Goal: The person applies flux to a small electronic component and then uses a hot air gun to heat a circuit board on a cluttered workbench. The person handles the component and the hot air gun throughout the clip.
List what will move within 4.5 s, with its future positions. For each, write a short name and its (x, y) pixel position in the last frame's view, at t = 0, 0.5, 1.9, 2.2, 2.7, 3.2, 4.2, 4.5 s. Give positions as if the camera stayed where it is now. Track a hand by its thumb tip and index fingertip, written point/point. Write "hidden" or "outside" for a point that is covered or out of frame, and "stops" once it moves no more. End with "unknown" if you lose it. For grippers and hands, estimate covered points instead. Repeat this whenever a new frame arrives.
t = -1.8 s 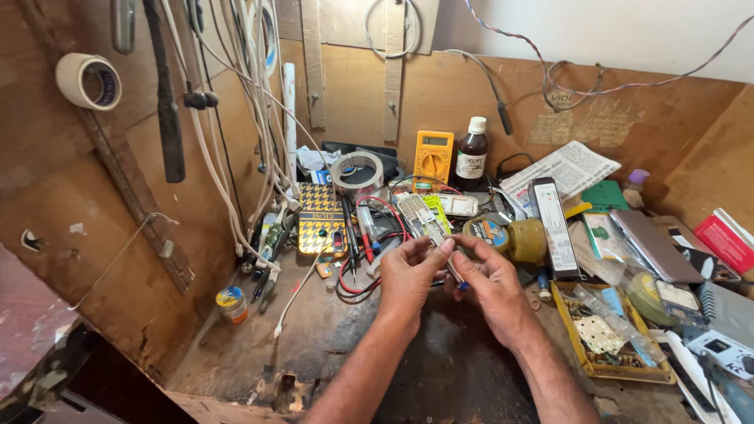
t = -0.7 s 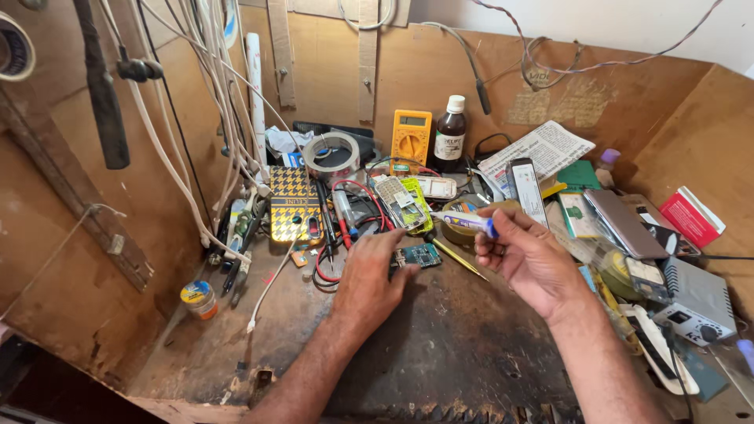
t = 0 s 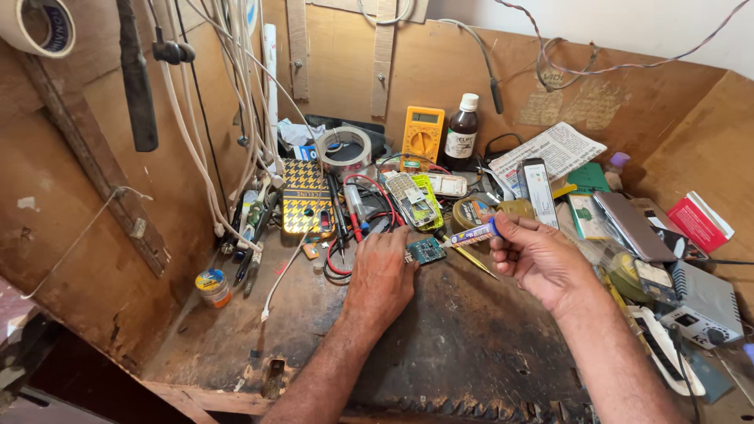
small flux syringe tube: (470, 236) (460, 236) (443, 239) (443, 238) (444, 240) (445, 241) (449, 238) (439, 227)
small blue syringe cap: (495, 228) (483, 228) (460, 236) (459, 237) (462, 240) (464, 240) (473, 254) (475, 267)
left hand: (415, 264)/(407, 231) (413, 265)/(406, 230) (428, 251)/(434, 233) (424, 250)/(430, 231) (424, 250)/(433, 230) (423, 250)/(434, 230) (423, 251)/(439, 222) (415, 245)/(432, 213)
right hand: (503, 218)/(491, 221) (493, 224)/(476, 222) (461, 243)/(464, 236) (466, 240)/(463, 235) (472, 240)/(467, 241) (473, 240)/(468, 240) (478, 245)/(481, 240) (478, 253)/(483, 250)

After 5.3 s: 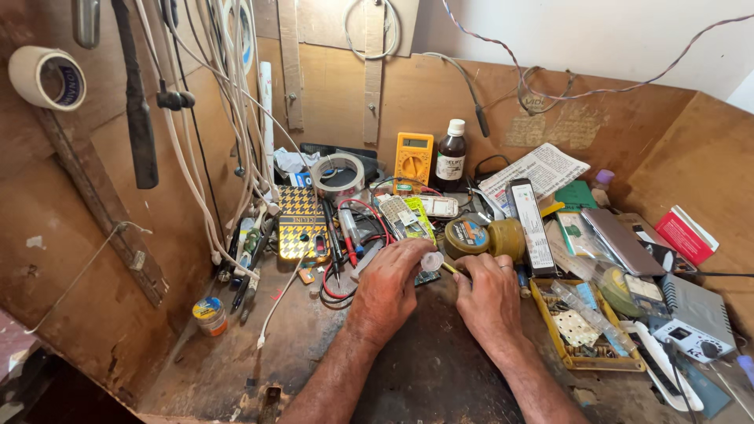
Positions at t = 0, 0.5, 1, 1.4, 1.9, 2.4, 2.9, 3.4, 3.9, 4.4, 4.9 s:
small flux syringe tube: (429, 263) (430, 264) (407, 237) (424, 240) (433, 249) (436, 256) stops
yellow-green screwdriver with black end: (451, 270) (454, 262) (486, 253) (491, 249) (496, 233) (482, 240) (479, 245) (471, 247) (468, 250) (462, 234) (463, 232)
left hand: (413, 269)/(430, 244) (416, 269)/(431, 246) (419, 253)/(409, 230) (431, 256)/(422, 237) (431, 263)/(429, 239) (425, 267)/(433, 240) stops
right hand: (457, 276)/(460, 264) (466, 272)/(460, 255) (481, 254)/(485, 250) (480, 252)/(487, 247) (483, 238)/(486, 230) (465, 246)/(469, 236) (462, 249)/(467, 239) (456, 254)/(459, 245) (452, 258)/(456, 248) (451, 245)/(458, 236) (452, 244)/(458, 234)

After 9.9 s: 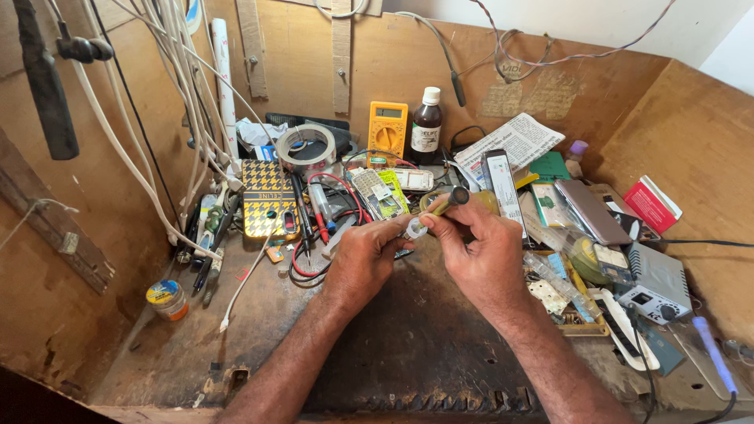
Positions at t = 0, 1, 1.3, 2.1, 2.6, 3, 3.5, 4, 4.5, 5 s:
yellow-green screwdriver with black end: (442, 207) (443, 206) (441, 207) (441, 203) (430, 199) stops
right hand: (427, 218)/(437, 209) (431, 217)/(437, 205) (429, 218)/(436, 209) (429, 214)/(435, 203) (419, 209)/(424, 200) stops

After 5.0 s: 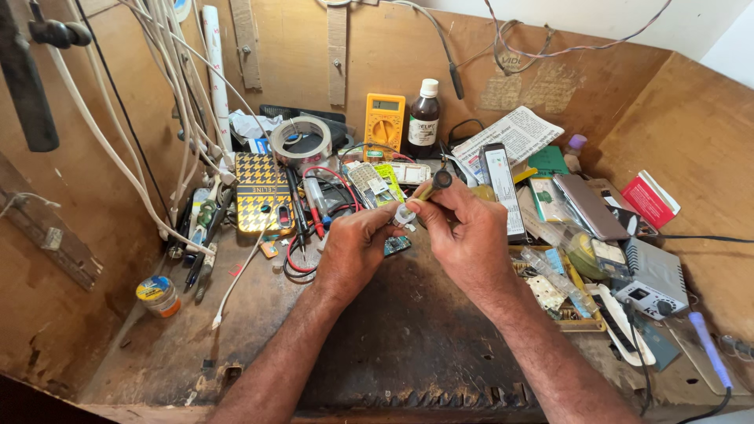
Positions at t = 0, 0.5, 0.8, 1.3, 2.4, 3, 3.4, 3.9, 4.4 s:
right hand: (416, 202)/(420, 192) (417, 204)/(422, 194) (418, 205)/(422, 195) (417, 203)/(421, 196) (415, 202)/(420, 193) (417, 204)/(422, 194) (419, 205)/(424, 195) (426, 205)/(433, 199) (426, 206)/(436, 198)

